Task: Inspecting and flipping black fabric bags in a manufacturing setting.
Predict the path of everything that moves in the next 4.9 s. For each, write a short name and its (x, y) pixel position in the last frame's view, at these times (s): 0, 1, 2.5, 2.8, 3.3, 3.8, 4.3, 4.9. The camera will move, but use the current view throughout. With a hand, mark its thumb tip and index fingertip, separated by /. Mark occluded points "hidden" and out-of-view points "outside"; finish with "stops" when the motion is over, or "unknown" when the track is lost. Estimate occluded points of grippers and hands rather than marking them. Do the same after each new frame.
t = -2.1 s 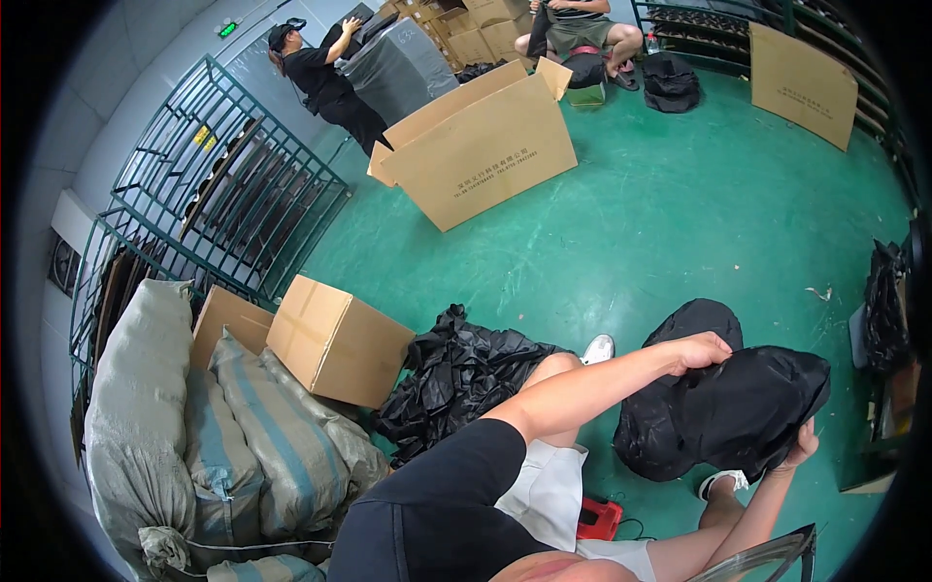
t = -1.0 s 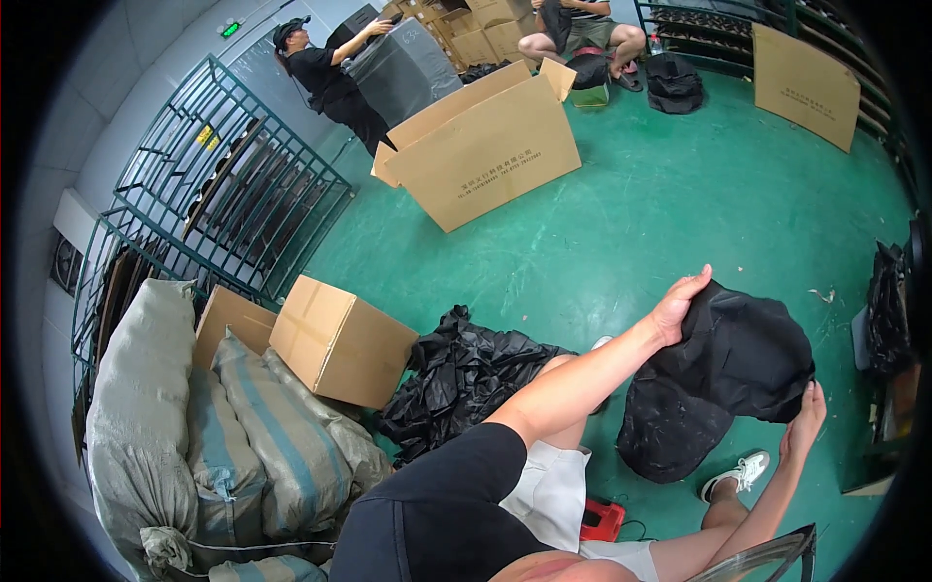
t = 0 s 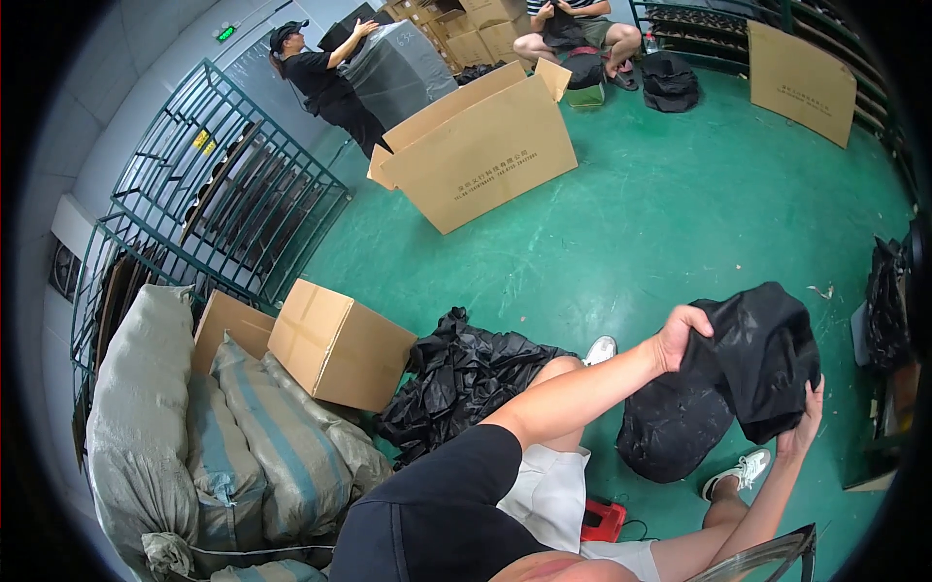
black fabric bag: (760, 356) (728, 381) (763, 369) (767, 341) (742, 340) (758, 371) (786, 375) (733, 377)
left hand: (703, 326)/(741, 328) (698, 319)/(727, 320) (716, 315)/(733, 308) (706, 290)/(727, 288) (681, 265)/(711, 281) (693, 388)/(726, 360) (729, 343)/(747, 361) (705, 309)/(729, 318)
right hand: (807, 384)/(811, 359) (769, 408)/(760, 377) (823, 412)/(809, 379) (819, 399)/(808, 372) (834, 392)/(821, 360) (823, 395)/(828, 371) (830, 415)/(830, 386) (791, 393)/(791, 369)

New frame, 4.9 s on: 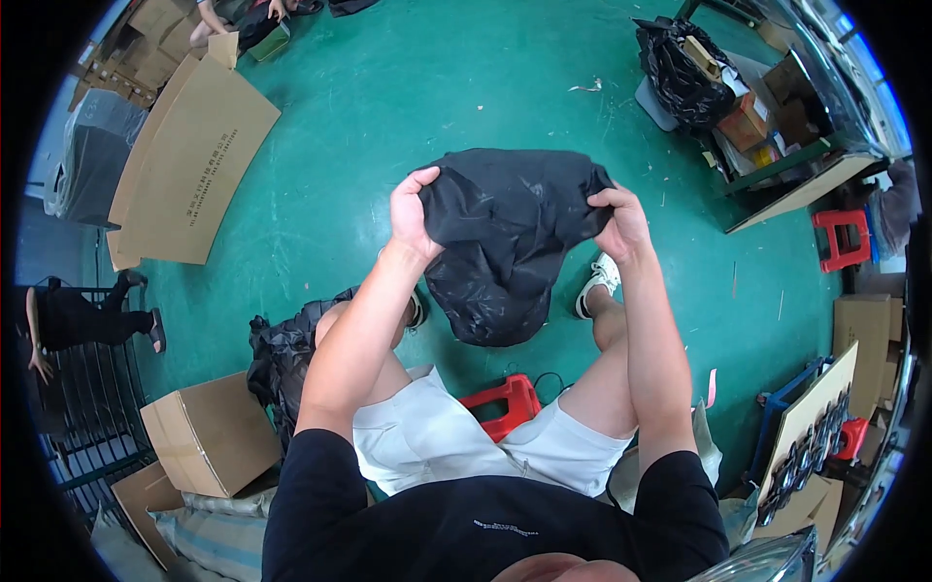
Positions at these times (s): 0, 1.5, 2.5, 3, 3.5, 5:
black fabric bag: (513, 215) (484, 227) (487, 243) (488, 243) stops
left hand: (435, 171)/(469, 163) (433, 199)/(432, 200) (452, 259)/(449, 268) (448, 282)/(438, 291) (444, 288)/(438, 297) (494, 211)/(474, 183)
right hand: (594, 193)/(579, 171) (529, 203)/(530, 198) (539, 254)/(544, 257) (542, 268)/(549, 272) (537, 277)/(536, 278) (551, 282)/(558, 283)

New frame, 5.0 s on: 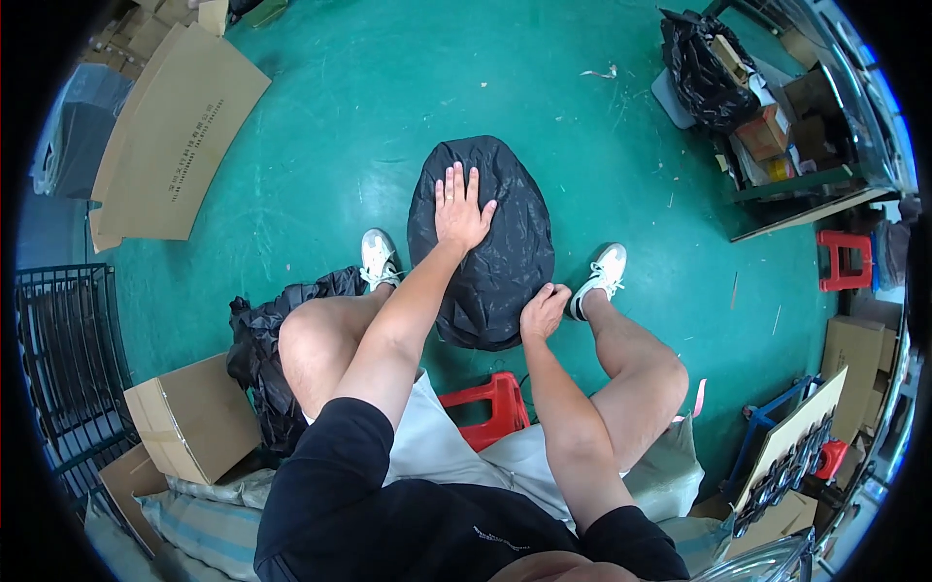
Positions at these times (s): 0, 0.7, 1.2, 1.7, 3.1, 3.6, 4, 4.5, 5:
black fabric bag: hidden hidden hidden hidden hidden hidden (315, 301) (319, 303) (334, 301)
left hand: (491, 201)/(472, 168) (483, 250)/(472, 213) (482, 250)/(470, 212) (481, 249)/(470, 212) (481, 248)/(470, 211) (484, 248)/(471, 211) (469, 233)/(463, 211) (336, 298)/(316, 295) (340, 305)/(327, 336)
right hand: (547, 282)/(555, 284) (493, 244)/(508, 214) (495, 244)/(508, 214) (495, 243)/(509, 214) (496, 243)/(510, 214) (496, 243)/(512, 213) (502, 241)/(516, 212) (504, 242)/(519, 213) unknown

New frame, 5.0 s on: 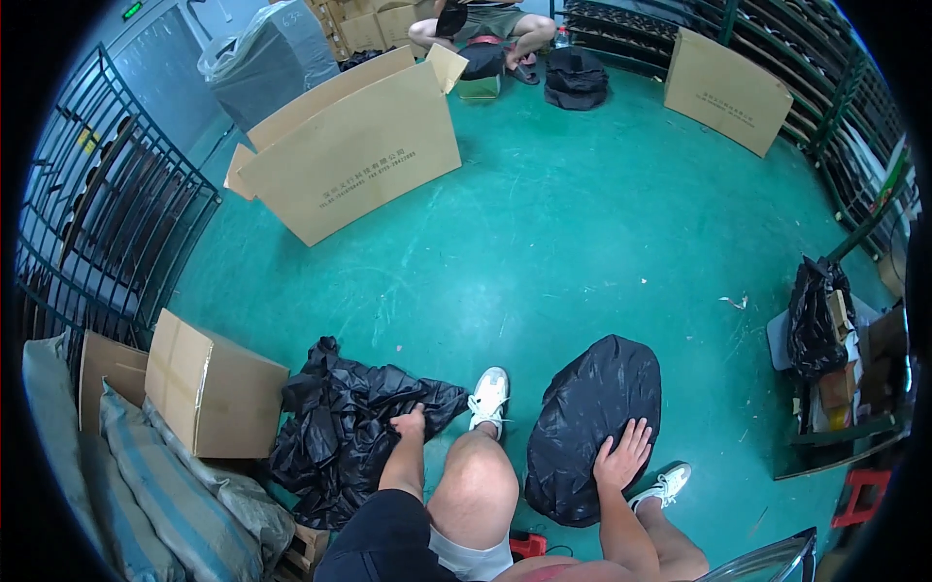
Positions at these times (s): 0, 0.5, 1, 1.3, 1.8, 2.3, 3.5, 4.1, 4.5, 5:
black fabric bag: (428, 404) (432, 409) (427, 411) (417, 409) (656, 402) (720, 428) (663, 482) (680, 489) (691, 459) (721, 482)
left hand: (424, 406)/(395, 422) (424, 425)/(416, 424) (413, 420)/(407, 425) (411, 374)/(408, 385) (641, 337)/(638, 358) (670, 352)/(672, 344) (683, 430)/(659, 437) (665, 455)/(686, 429) (662, 395)/(666, 391) (649, 374)/(675, 383)

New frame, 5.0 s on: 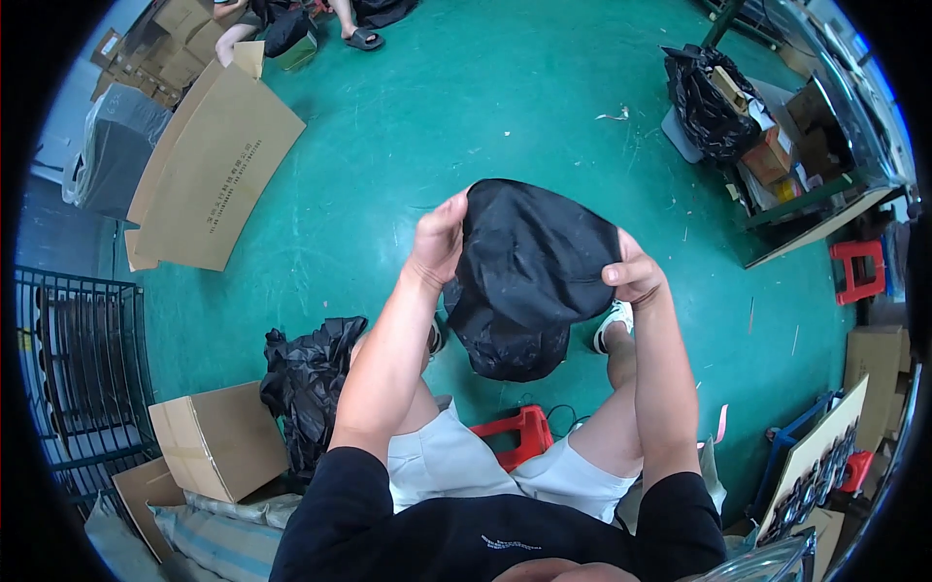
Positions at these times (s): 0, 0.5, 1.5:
black fabric bag: (536, 255) (566, 222) (554, 202)
left hand: (459, 196)/(503, 194) (474, 211)/(499, 165) (438, 172)/(476, 166)
right hand: (606, 253)/(570, 216) (669, 200)/(635, 179) (670, 210)/(639, 182)

